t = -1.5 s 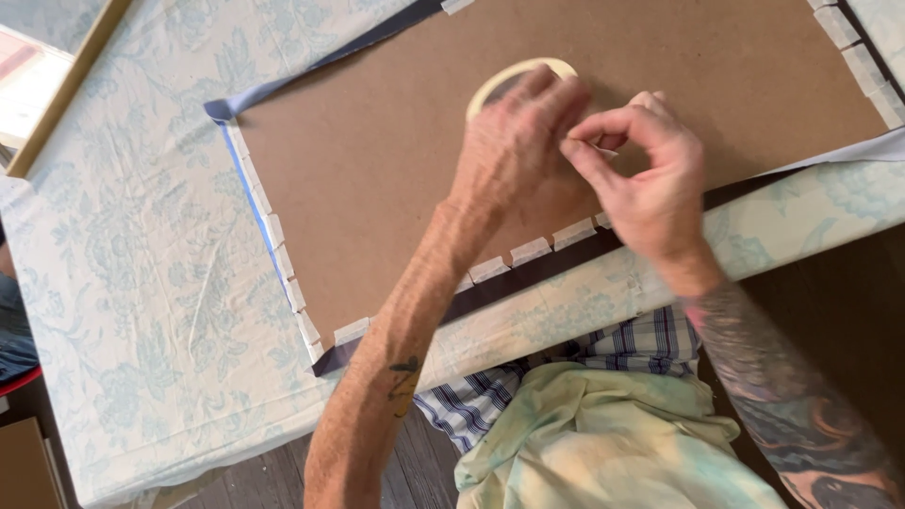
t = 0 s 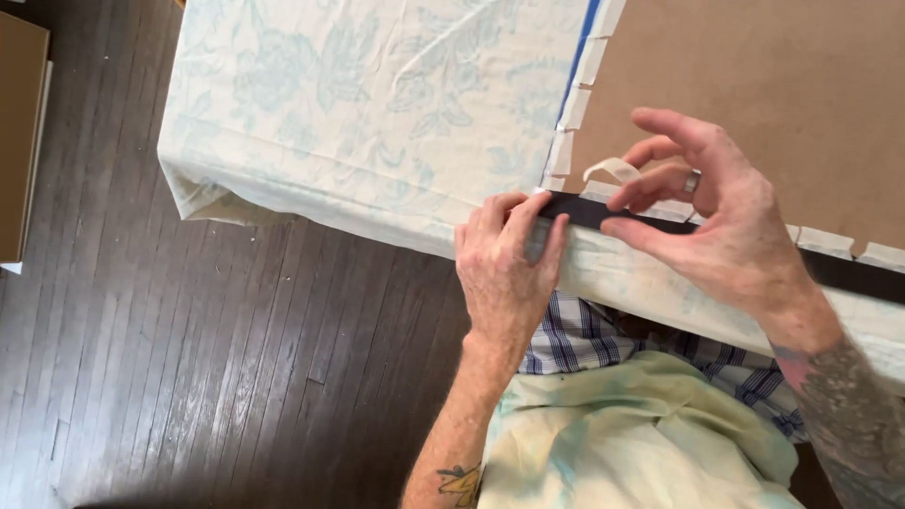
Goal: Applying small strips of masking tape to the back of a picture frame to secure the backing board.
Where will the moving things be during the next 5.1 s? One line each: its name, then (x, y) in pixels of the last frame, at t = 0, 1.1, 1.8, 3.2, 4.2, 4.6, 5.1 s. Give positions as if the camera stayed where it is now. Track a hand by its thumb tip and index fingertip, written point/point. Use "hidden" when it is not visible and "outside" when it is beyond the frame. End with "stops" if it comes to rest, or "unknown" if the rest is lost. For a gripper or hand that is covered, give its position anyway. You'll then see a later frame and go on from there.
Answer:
small strip of masking tape: (609, 168) (523, 139) (533, 141) (584, 177) (583, 204) (586, 194) (567, 199)
left hand: (562, 214)/(545, 193) (529, 220)/(511, 190) (536, 220)/(526, 181) (543, 199)/(539, 169) (545, 200)/(559, 196) (547, 197)/(553, 171) (543, 190)/(525, 177)
right hand: (609, 231)/(636, 115) (551, 202)/(542, 107) (554, 206)/(556, 100) (596, 173)/(599, 171) (580, 201)/(581, 199) (585, 192)/(586, 191) (561, 202)/(562, 178)

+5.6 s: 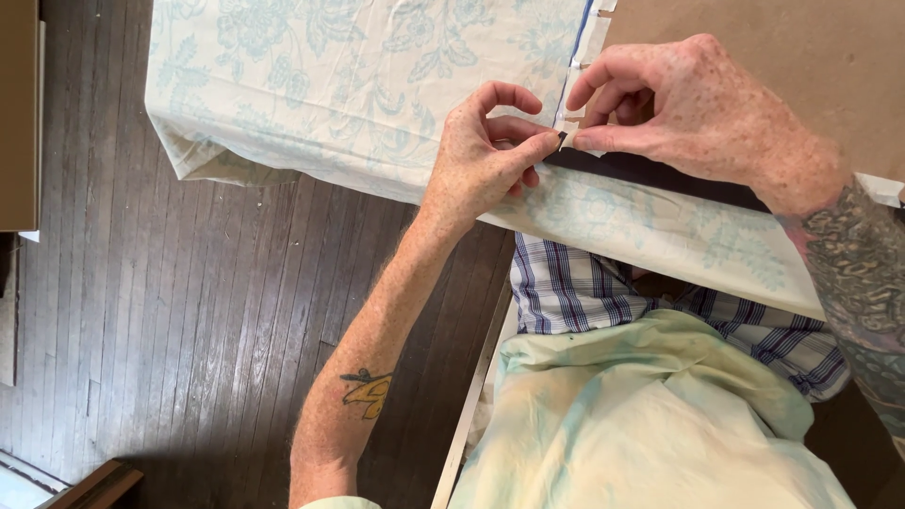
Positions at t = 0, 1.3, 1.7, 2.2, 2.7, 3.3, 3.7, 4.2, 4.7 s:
small strip of masking tape: (583, 140) (568, 131) (569, 130) (574, 132) (578, 131) (566, 132) stops
left hand: (557, 132)/(537, 115) (556, 131)/(536, 118) (563, 132)/(538, 118) (553, 129)/(525, 121) (555, 129)/(527, 126) (540, 138)/(541, 120) (562, 162)/(548, 138) (554, 157)/(545, 125) (561, 154)/(546, 128)
right hand: (571, 140)/(576, 119) (562, 135)/(568, 129) (562, 133)/(570, 128) (575, 138)/(581, 107) (586, 140)/(573, 122) (563, 145)/(581, 146) (572, 146)/(574, 140) (570, 148)/(562, 132) (571, 140)/(565, 143)

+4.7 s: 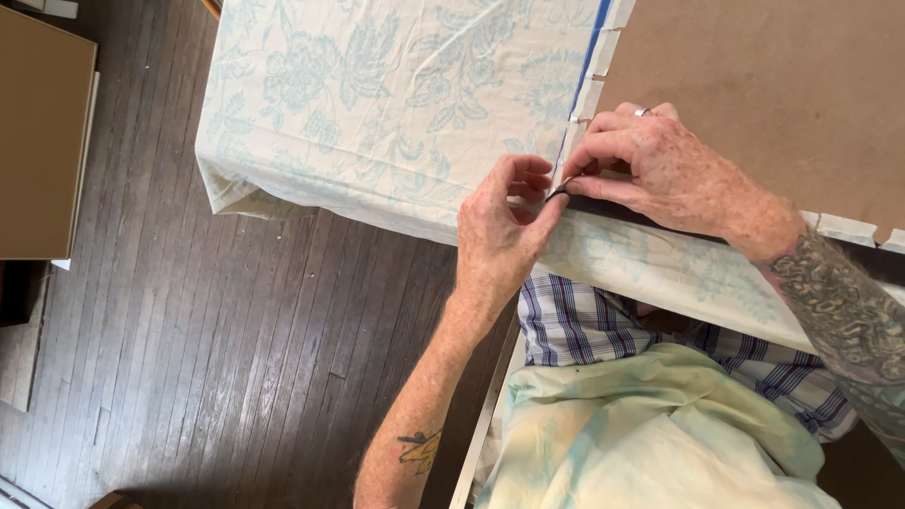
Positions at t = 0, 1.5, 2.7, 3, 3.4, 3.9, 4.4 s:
left hand: (563, 197)/(550, 174) (567, 183)/(559, 160) (559, 179)/(542, 160) (561, 178)/(553, 162) (558, 177)/(555, 168) (562, 175)/(560, 165) (564, 177)/(555, 147)
right hand: (573, 185)/(568, 188) (575, 181)/(585, 186) (582, 179)/(595, 183) (571, 182)/(601, 188) (568, 181)/(601, 185) (575, 179)/(610, 182) (576, 176)/(597, 169)

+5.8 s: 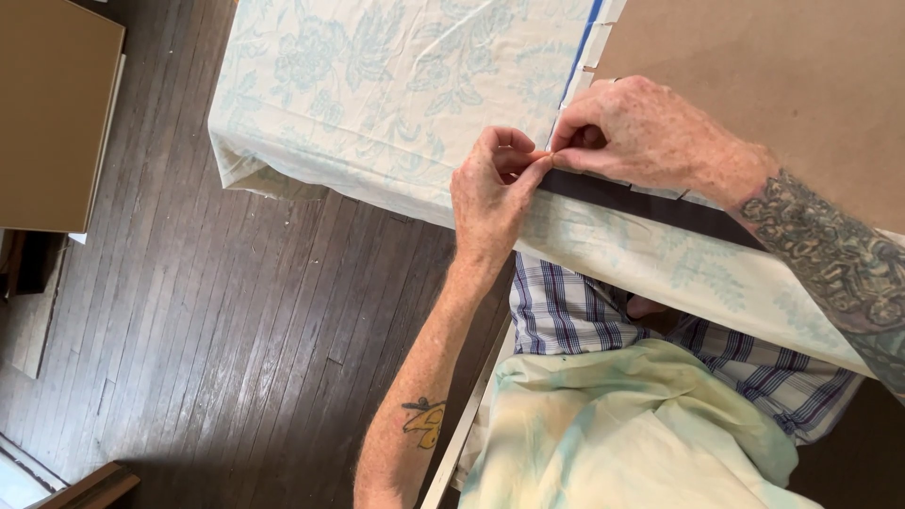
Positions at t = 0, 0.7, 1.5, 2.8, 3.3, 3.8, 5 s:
small strip of masking tape: (547, 154) hidden hidden hidden (576, 163) stops
left hand: (557, 156)/(531, 152) (560, 156)/(535, 143) (542, 158)/(535, 146) (549, 160)/(548, 155) (548, 157)/(548, 154) (548, 154)/(548, 153) (584, 220)/(567, 179)
right hand: (545, 158)/(563, 160) (553, 152)/(569, 161) (554, 151)/(570, 155) (552, 162)/(591, 141) (588, 169)/(616, 131) (585, 170)/(602, 139) (541, 140)/(576, 151)

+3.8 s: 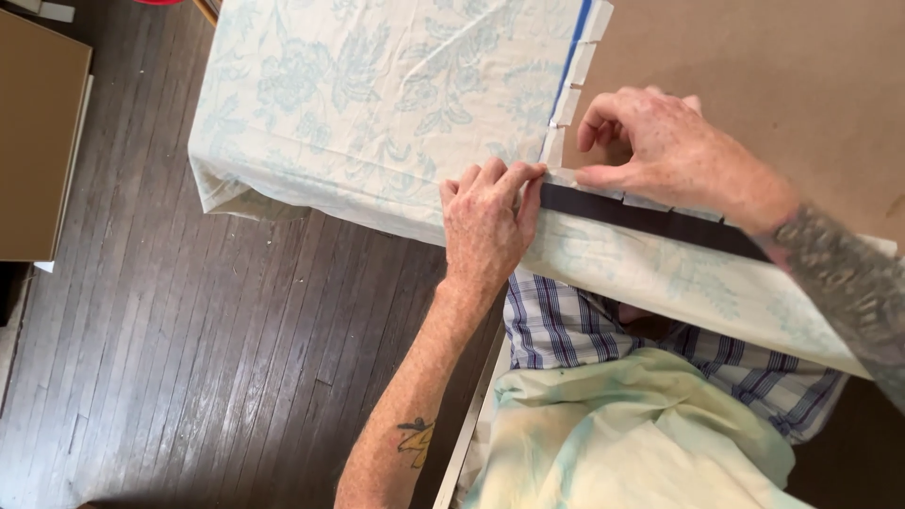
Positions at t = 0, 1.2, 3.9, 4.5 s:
brown backing board with dark wrapped edges: (764, 106) (764, 106) outside outside
left hand: (537, 174)/(537, 172) (577, 239)/(558, 199) (615, 160)/(560, 128) (573, 149)/(533, 107)
right hand: (574, 188)/(588, 157) (530, 161)/(564, 171) outside outside

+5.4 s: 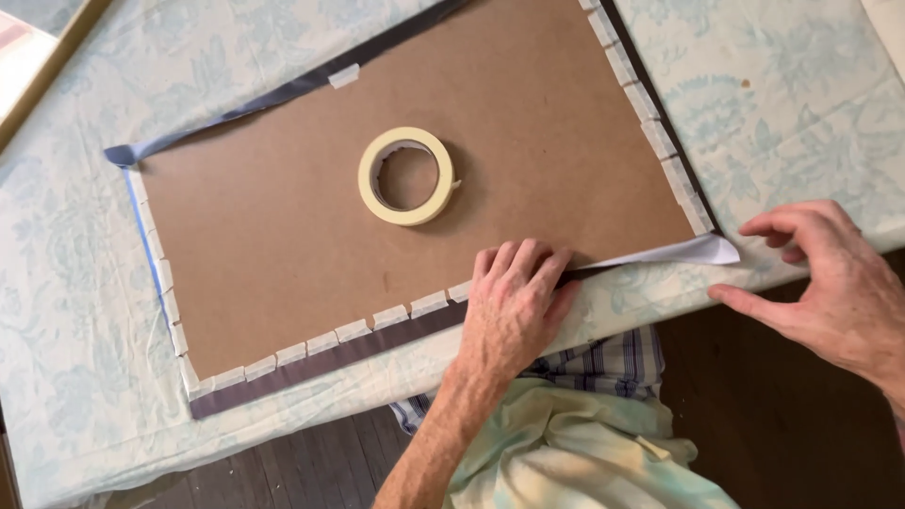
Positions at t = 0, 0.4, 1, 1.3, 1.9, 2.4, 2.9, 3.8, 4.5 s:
left hand: (572, 282)/(566, 260) (642, 249)/(666, 241) (655, 236)/(673, 237) (680, 238)/(680, 239) (714, 244)/(710, 239) (712, 252)/(723, 245) (703, 246)/(708, 246) (710, 235)/(715, 211) (713, 216)/(721, 207)
right hand: (717, 300)/(740, 235) (722, 260)/(726, 227) (730, 284)/(739, 227) (718, 265)/(728, 238) (735, 266)/(761, 234) (728, 249)/(740, 239) (742, 240)/(745, 218) (733, 233)/(742, 179) (733, 235)/(735, 194)

